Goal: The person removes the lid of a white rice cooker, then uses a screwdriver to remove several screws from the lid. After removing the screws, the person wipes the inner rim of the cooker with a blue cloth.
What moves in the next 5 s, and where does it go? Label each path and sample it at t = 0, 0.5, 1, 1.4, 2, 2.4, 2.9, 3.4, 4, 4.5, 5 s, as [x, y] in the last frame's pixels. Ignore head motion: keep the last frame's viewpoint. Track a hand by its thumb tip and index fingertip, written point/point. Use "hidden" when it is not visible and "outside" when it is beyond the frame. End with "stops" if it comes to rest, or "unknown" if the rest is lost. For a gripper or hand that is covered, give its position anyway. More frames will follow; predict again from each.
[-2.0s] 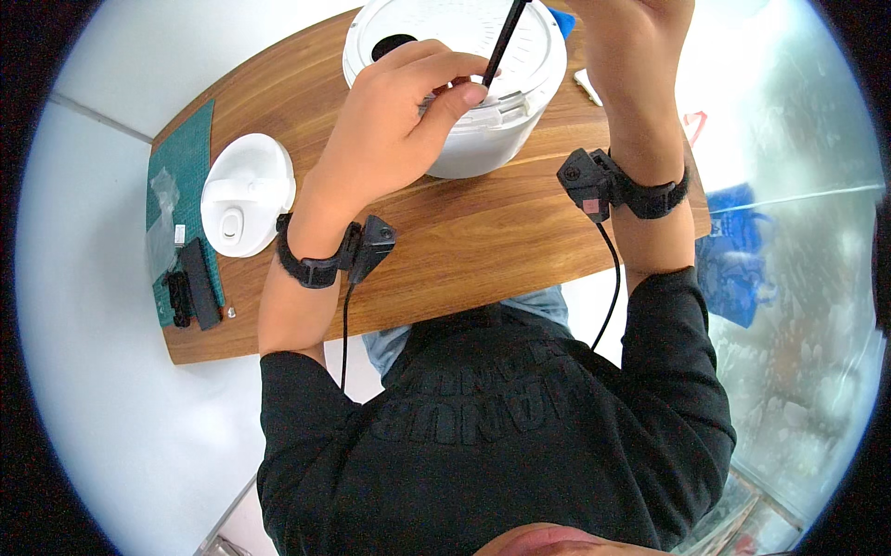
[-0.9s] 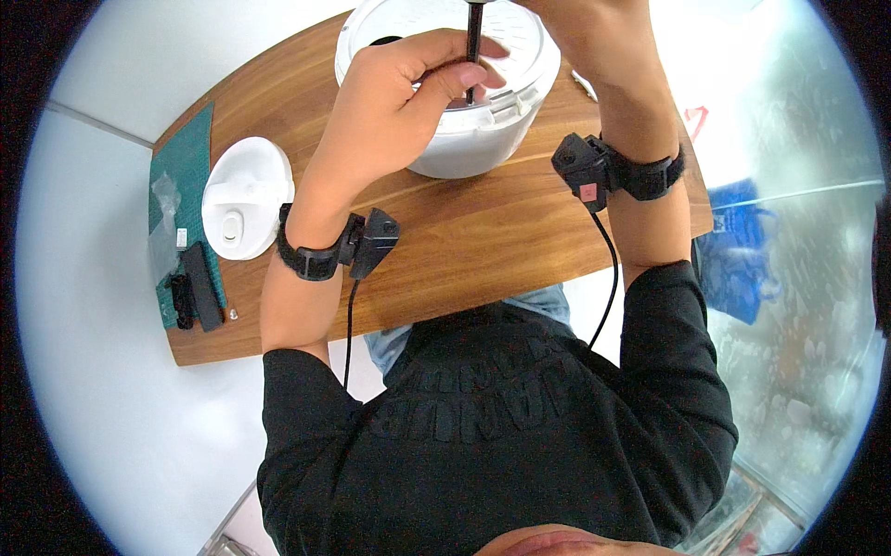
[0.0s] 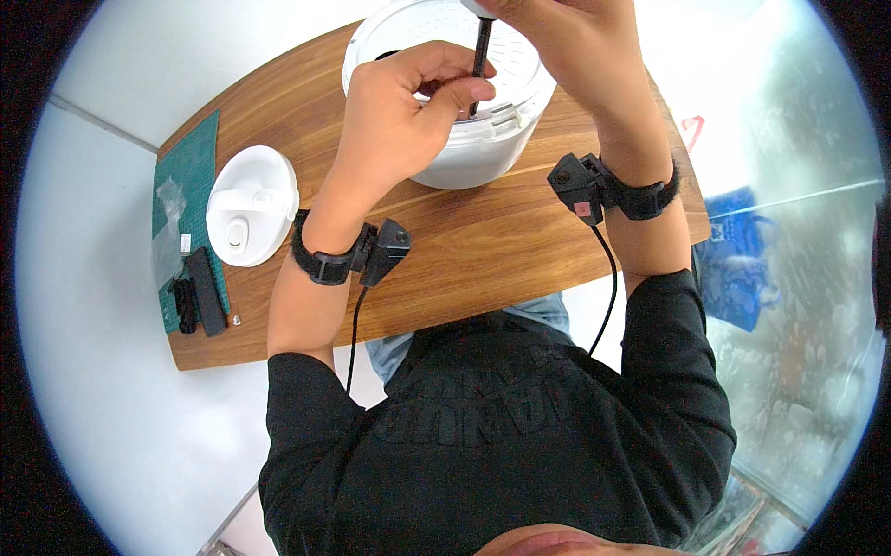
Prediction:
gray-handled screwdriver: [484, 24] [486, 9] [497, 18] [486, 19] [490, 29] [483, 34] [510, 100] [710, 127] [725, 120] [696, 102] [689, 105]
small silver screw: hidden hidden hidden hidden hidden hidden [476, 102] [597, 174] [602, 149] stops
left hand: [476, 82]/[487, 71] [480, 82]/[488, 71] [487, 90]/[486, 77] [489, 90]/[484, 68] [495, 96]/[493, 63] [492, 102]/[491, 61] [478, 104]/[488, 71] [589, 172]/[609, 134] [604, 153]/[597, 145] stops
right hand: outside outside outside outside outside outside outside [697, 51]/[698, 9] [730, 75]/[738, 68] [682, 79]/[692, 75] [675, 83]/[686, 78]

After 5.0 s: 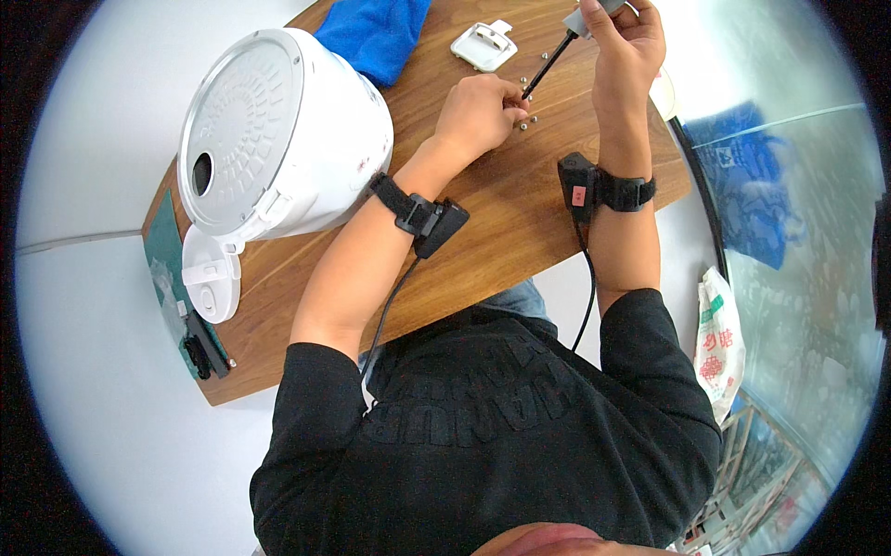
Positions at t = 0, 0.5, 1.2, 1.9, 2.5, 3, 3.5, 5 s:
gray-handled screwdriver: [574, 32] [541, 42] [413, 103] [380, 153] stops
round metal inner lid with hole: [239, 132] [239, 132] [239, 132] [239, 132] [237, 142] [177, 215] [195, 292] [240, 266]
left hand: [523, 115]/[519, 103] [505, 148]/[499, 116] [306, 249]/[287, 235] [285, 217]/[263, 200] [251, 215]/[210, 178] [211, 244]/[174, 213] [220, 333]/[191, 306] [273, 300]/[254, 273]
right hand: outside outside [421, 70]/[441, 55] [406, 37]/[419, 9] [344, 131]/[313, 43] [244, 257]/[200, 122] [228, 312]/[203, 276] [277, 286]/[276, 256]

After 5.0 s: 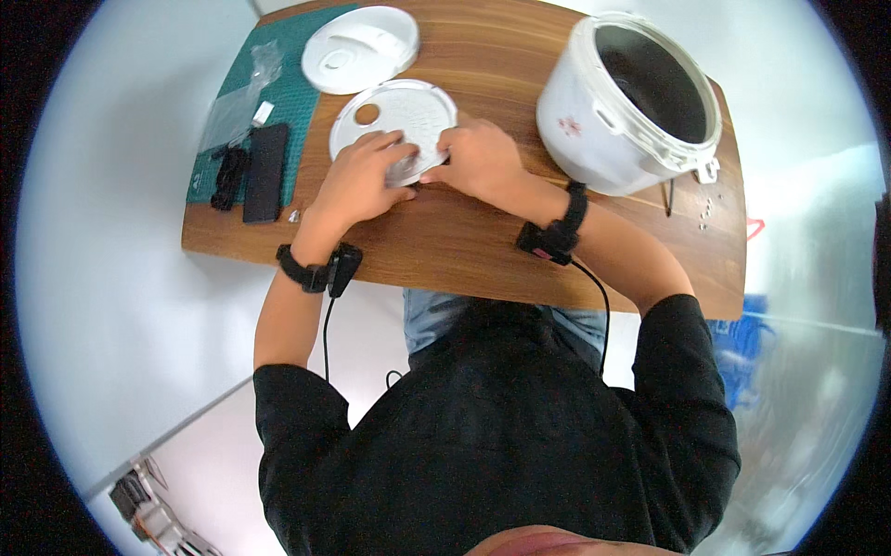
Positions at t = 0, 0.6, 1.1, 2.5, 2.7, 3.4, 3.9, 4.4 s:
gray-handled screwdriver: [671, 195] [671, 195] [671, 195] [681, 175] [681, 171] [692, 170] stops
white rice cooker body: [626, 106] [626, 106] [636, 104] [591, 60] stops
blue cloth: [720, 118] [720, 118] [720, 118] [720, 118] [720, 118] [693, 76] [715, 170] [699, 191]
left hand: [407, 191]/[413, 150] [450, 171]/[457, 122] [615, 163]/[628, 117] [608, 211]/[629, 174] [605, 219]/[625, 181] [613, 200]/[627, 160] [674, 224]/[678, 97] [655, 227]/[682, 116]
right hand: [428, 182]/[449, 156] [533, 208]/[531, 165] [672, 158]/[705, 114] [672, 151]/[691, 134] [669, 144]/[686, 137] [687, 60]/[697, 63] [671, 136]/[704, 112] [635, 186]/[684, 99]

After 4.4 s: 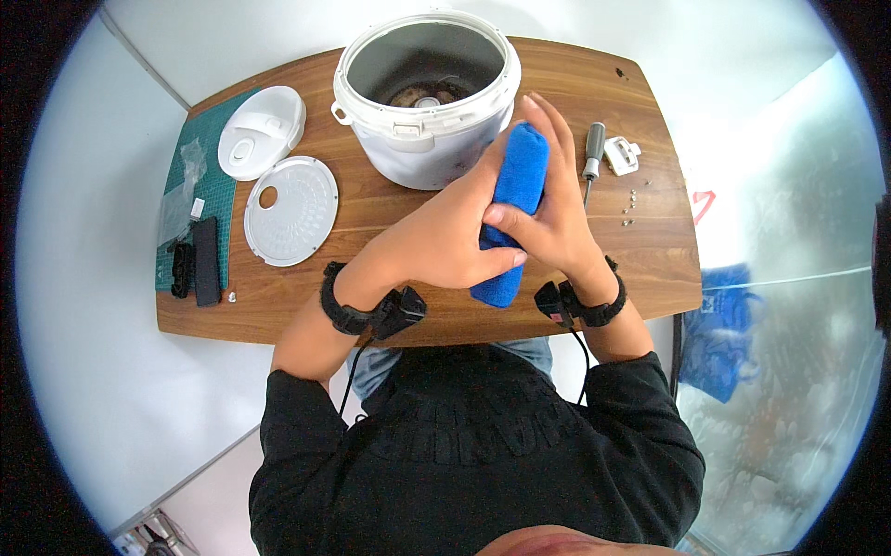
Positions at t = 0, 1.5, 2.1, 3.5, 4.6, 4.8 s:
blue cloth: [511, 213] [505, 123] [513, 129] [509, 126] [503, 136] [494, 138]
left hand: [519, 252]/[519, 122] [450, 143]/[454, 113] [455, 150]/[453, 111] [444, 146]/[467, 103] [437, 144]/[451, 101] [437, 138]/[446, 104]
right hand: [476, 218]/[518, 102] [516, 120]/[491, 81] [528, 125]/[493, 87] [519, 111]/[491, 83] [523, 117]/[493, 84] [504, 129]/[469, 102]

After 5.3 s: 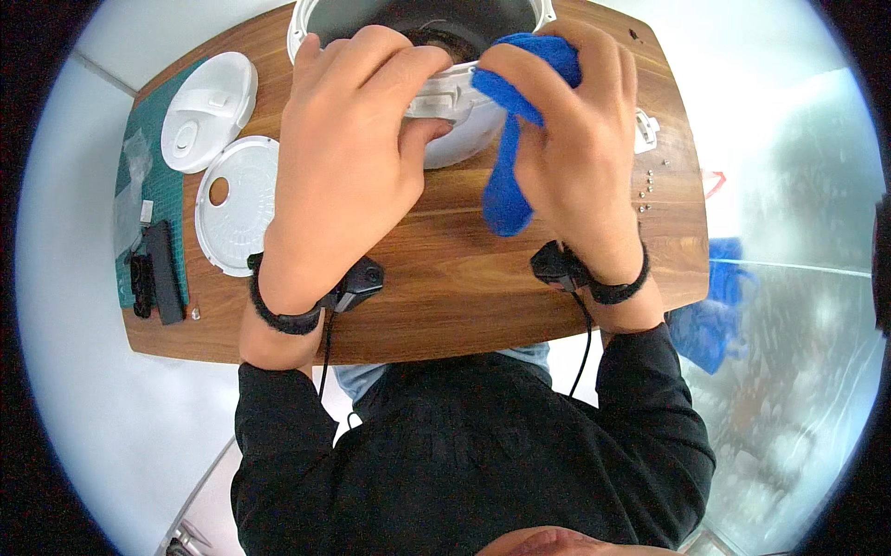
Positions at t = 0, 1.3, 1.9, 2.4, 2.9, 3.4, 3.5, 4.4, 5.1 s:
blue cloth: [518, 114] [561, 96] [525, 115] [505, 124] [504, 126] [547, 120] [558, 122] [544, 143] [575, 107]
left hand: [432, 112]/[444, 65] [422, 110]/[436, 60] [430, 118]/[464, 55] [424, 112]/[465, 54] [421, 110]/[455, 56] [422, 106]/[450, 53] [425, 107]/[451, 53] [436, 99]/[467, 57] [427, 106]/[456, 62]
right hand: [535, 95]/[494, 60] [581, 57]/[554, 18] [535, 94]/[505, 65] [512, 117]/[470, 91] [520, 116]/[476, 85] [556, 96]/[524, 55] [566, 94]/[544, 49] [542, 125]/[528, 82] [574, 66]/[598, 27]

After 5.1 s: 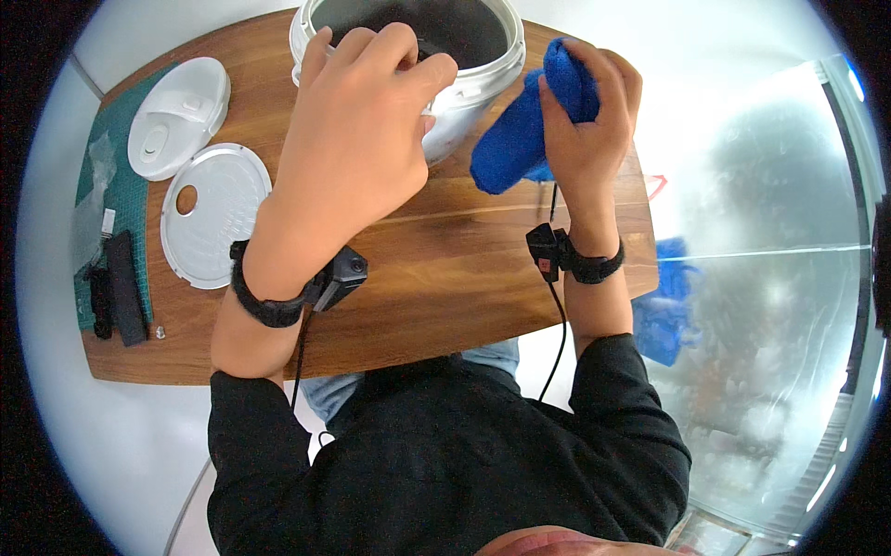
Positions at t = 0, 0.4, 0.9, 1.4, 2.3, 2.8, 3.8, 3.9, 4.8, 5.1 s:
white rice cooker body: [409, 58] [412, 59] [410, 62] [409, 61] [412, 61] [410, 63] [428, 60] [421, 61] stops
blue cloth: [537, 117] [483, 124] [483, 142] [509, 135] [562, 107] [532, 111] [527, 125] [520, 124] [520, 122] [521, 117]
left hand: [411, 113]/[443, 74] [431, 112]/[465, 69] [429, 109]/[465, 72] [432, 107]/[465, 75] [431, 106]/[466, 64] [431, 111]/[467, 71] [398, 136]/[437, 89] [396, 135]/[435, 89] [392, 128]/[422, 89] [391, 124]/[421, 85]
right hand: [537, 82]/[562, 48] [469, 124]/[473, 69] [499, 137]/[473, 76] [519, 131]/[498, 71] [569, 84]/[535, 45] [541, 78]/[509, 43] [529, 102]/[497, 62] [537, 99]/[500, 61] [533, 93]/[503, 62] [533, 97]/[498, 54]

